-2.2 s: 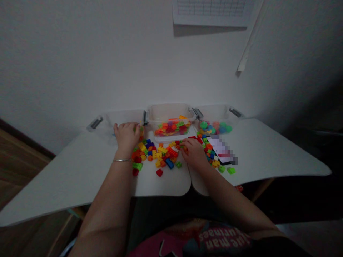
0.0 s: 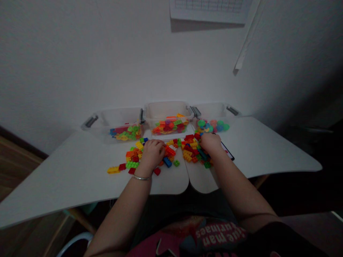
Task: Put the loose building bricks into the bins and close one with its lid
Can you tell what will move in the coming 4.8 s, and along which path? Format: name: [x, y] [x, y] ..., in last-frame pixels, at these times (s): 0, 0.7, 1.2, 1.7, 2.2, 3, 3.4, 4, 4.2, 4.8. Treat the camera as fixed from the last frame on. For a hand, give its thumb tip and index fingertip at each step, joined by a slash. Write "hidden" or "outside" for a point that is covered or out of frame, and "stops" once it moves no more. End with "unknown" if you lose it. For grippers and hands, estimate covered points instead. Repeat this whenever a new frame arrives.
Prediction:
small lime green brick: hidden hidden hidden hidden [173, 150] [127, 119] hidden hidden hidden hidden
left hand: [163, 148]/[166, 147] [163, 148]/[165, 146] [163, 148]/[165, 147] [163, 149]/[165, 147] [170, 151]/[173, 148] [127, 120]/[125, 119] [136, 124]/[136, 124] [143, 131]/[140, 124] [160, 145]/[161, 141] [161, 152]/[164, 146]
right hand: [203, 141]/[203, 141] [202, 142]/[203, 141] [203, 144]/[203, 142] [199, 142]/[201, 140] [176, 154]/[175, 152] [182, 151]/[178, 149] stops

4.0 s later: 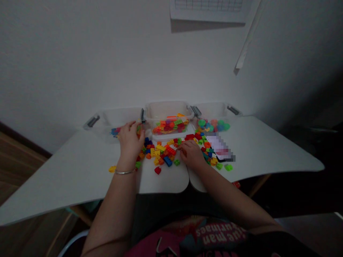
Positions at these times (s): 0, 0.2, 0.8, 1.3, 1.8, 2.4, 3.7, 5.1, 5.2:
wide yellow brick: [161, 148] [160, 149] [159, 150] [160, 148] [172, 147] [175, 143] [184, 115] [177, 120] [177, 120]
smartphone: [221, 148] [221, 148] [221, 148] [221, 148] [221, 148] [221, 148] [221, 148] [211, 145] [213, 143]
left hand: [143, 130]/[141, 123] [160, 144]/[162, 141] [162, 151]/[164, 145] [163, 149]/[164, 145] [168, 151]/[172, 144] [170, 148]/[171, 143] [163, 148]/[165, 144] [167, 149]/[169, 147] [166, 148]/[168, 147]
right hand: [182, 150]/[178, 150] [182, 150]/[178, 150] [181, 150]/[178, 150] [181, 150]/[178, 150] [175, 150]/[174, 145] [177, 149]/[178, 146] [191, 118]/[189, 114] [210, 136]/[207, 131] [214, 146]/[212, 140]

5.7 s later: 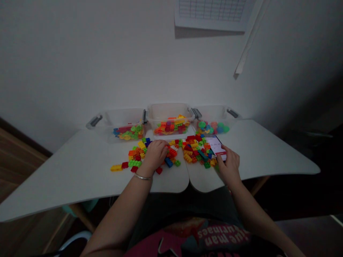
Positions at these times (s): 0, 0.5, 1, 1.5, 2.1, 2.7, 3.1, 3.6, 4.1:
long blue brick: [169, 162] [169, 162] [169, 162] [169, 162] [169, 162] [169, 162] [170, 159] [170, 145] [170, 142]
left hand: [167, 147]/[169, 147] [167, 147]/[169, 147] [168, 147]/[171, 146] [135, 149]/[124, 147] [154, 144]/[145, 137] [167, 174]/[168, 149] [169, 162]/[171, 144] [170, 147]/[172, 140] [169, 142]/[172, 135]
right hand: [219, 155]/[221, 146] [193, 160]/[198, 145] [189, 152]/[191, 143] [192, 149]/[188, 144] [183, 161]/[182, 150] [180, 170]/[180, 151] [179, 164]/[177, 151] [179, 148]/[178, 142] [181, 142]/[179, 140]

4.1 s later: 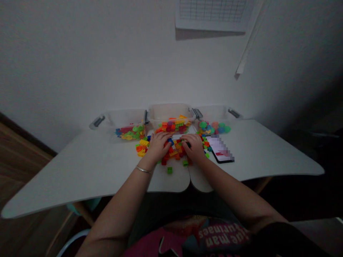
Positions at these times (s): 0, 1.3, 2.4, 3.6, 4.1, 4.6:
large red brick: [194, 139] [194, 139] [190, 132] hidden hidden hidden
left hand: [170, 142]/[173, 135] [172, 144]/[173, 136] [166, 145]/[168, 139] [166, 146]/[167, 141] [167, 145]/[168, 140] [169, 146]/[170, 142]
right hand: [182, 142]/[180, 139] [179, 150]/[177, 141] [186, 133]/[188, 131] [180, 118]/[181, 118] [173, 143]/[172, 137] [175, 143]/[174, 141]

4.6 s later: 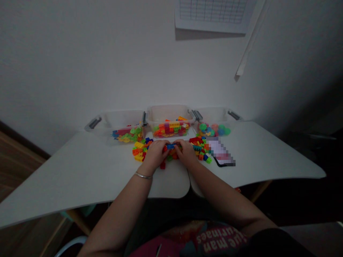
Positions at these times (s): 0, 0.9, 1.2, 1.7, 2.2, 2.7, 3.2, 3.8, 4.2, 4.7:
long blue brick: [170, 146] [181, 127] [183, 115] [178, 117] [186, 118] stops
small white brick: hidden hidden hidden hidden hidden hidden hidden [183, 138] [189, 119] hidden
right hand: [175, 146]/[173, 144] [185, 128]/[182, 127] [186, 118]/[181, 115] [178, 129]/[177, 118] [179, 137]/[175, 130] [176, 150]/[175, 145] [177, 148]/[176, 146] [181, 140]/[177, 138] [189, 117]/[183, 115] [181, 127]/[180, 120]

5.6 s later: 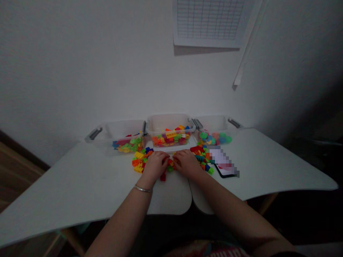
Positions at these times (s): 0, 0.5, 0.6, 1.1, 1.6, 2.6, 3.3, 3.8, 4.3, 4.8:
right hand: [174, 161]/[173, 159] [174, 168]/[174, 162] [175, 168]/[174, 162] [174, 167]/[173, 164] [174, 163]/[171, 162] [179, 132]/[179, 133] [171, 168]/[169, 160] [173, 168]/[170, 164] [173, 168]/[172, 166] [172, 169]/[172, 168]

